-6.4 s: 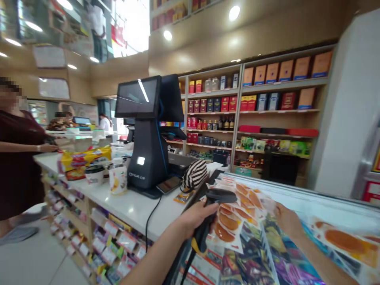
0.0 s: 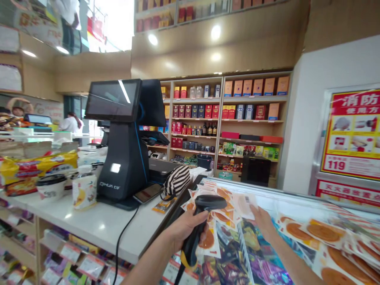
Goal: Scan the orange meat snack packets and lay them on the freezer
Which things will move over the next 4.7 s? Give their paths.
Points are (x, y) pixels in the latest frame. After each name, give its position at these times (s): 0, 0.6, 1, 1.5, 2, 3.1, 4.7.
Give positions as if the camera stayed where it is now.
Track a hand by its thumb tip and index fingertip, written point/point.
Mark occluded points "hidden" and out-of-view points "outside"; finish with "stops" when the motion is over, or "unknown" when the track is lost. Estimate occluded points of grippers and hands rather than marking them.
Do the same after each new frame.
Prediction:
black and yellow barcode scanner: (198, 224) (202, 238) (208, 237) (208, 240) (193, 235) (180, 238) (190, 227)
orange meat snack packet: (245, 206) (231, 217) (235, 220) (243, 219) (280, 237) hidden hidden
left hand: (208, 210)/(206, 219) (213, 224)/(212, 230) (221, 228)/(218, 235) (224, 237)/(217, 241) (207, 225)/(202, 233) (191, 228)/(188, 235) (204, 219)/(199, 227)
right hand: (249, 205)/(245, 205) (237, 212)/(236, 199) (241, 214)/(235, 208) (249, 215)/(243, 209) (292, 255)/(274, 237) (238, 221)/(231, 216) (320, 260)/(301, 243)

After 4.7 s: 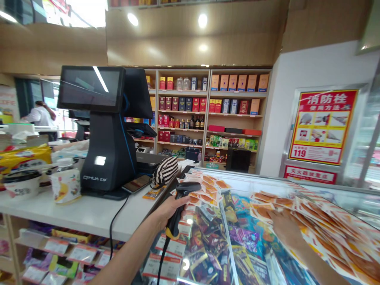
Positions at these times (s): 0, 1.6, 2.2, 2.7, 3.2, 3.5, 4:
black and yellow barcode scanner: (179, 204) (203, 213) (171, 216) (154, 223) (174, 221) (199, 215) (197, 216)
orange meat snack packet: hidden (238, 198) (276, 218) (276, 218) (276, 218) hidden hidden
orange meat snack packet: hidden hidden (196, 226) (188, 225) (221, 206) (239, 208) (248, 201)
left hand: (191, 197)/(187, 205) (216, 206)/(212, 212) (184, 205)/(179, 214) (166, 213)/(162, 226) (186, 214)/(184, 221) (209, 209)/(208, 214) (210, 212)/(206, 218)
right hand: (277, 220)/(266, 211) (249, 197)/(242, 196) (279, 228)/(271, 224) (194, 229)/(200, 212) (225, 205)/(221, 197) (239, 199)/(236, 200) (252, 193)/(248, 193)

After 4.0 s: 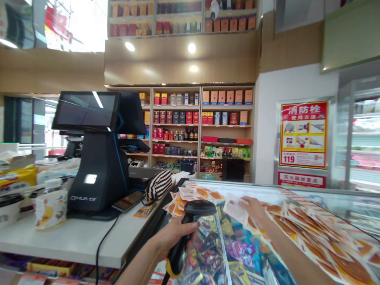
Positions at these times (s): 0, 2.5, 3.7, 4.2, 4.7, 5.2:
black and yellow barcode scanner: (186, 230) (207, 228) (243, 229) (245, 230) (245, 228) (248, 226)
orange meat snack packet: hidden (158, 199) (170, 227) (176, 239) (173, 238) (172, 239)
left hand: (198, 224)/(196, 231) (151, 205)/(150, 204) (168, 228)/(164, 235) (167, 227)/(164, 235) (176, 237)/(173, 235) (172, 240)/(167, 242)
right hand: (242, 203)/(239, 203) (202, 223)/(202, 247) (239, 220)/(238, 233) (240, 219)/(238, 232) (240, 219)/(239, 232) (242, 222)/(242, 231)

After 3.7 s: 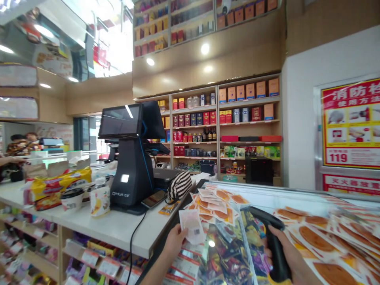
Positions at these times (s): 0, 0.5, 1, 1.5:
orange meat snack packet: (192, 226) (198, 239) (195, 238) (194, 238)
left hand: (190, 227)/(186, 233) (189, 226)/(187, 233) (198, 237)/(195, 235) (194, 239)/(190, 240)

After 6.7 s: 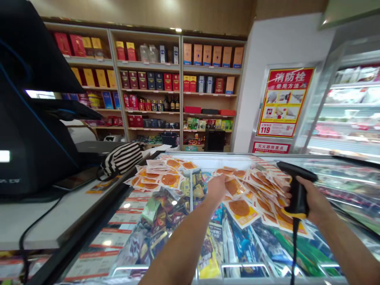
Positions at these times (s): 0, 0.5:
black and yellow barcode scanner: (298, 188) (250, 184)
left hand: (225, 182)/(226, 182) (179, 191)/(176, 180)
right hand: (295, 180)/(292, 185) (241, 177)/(240, 179)

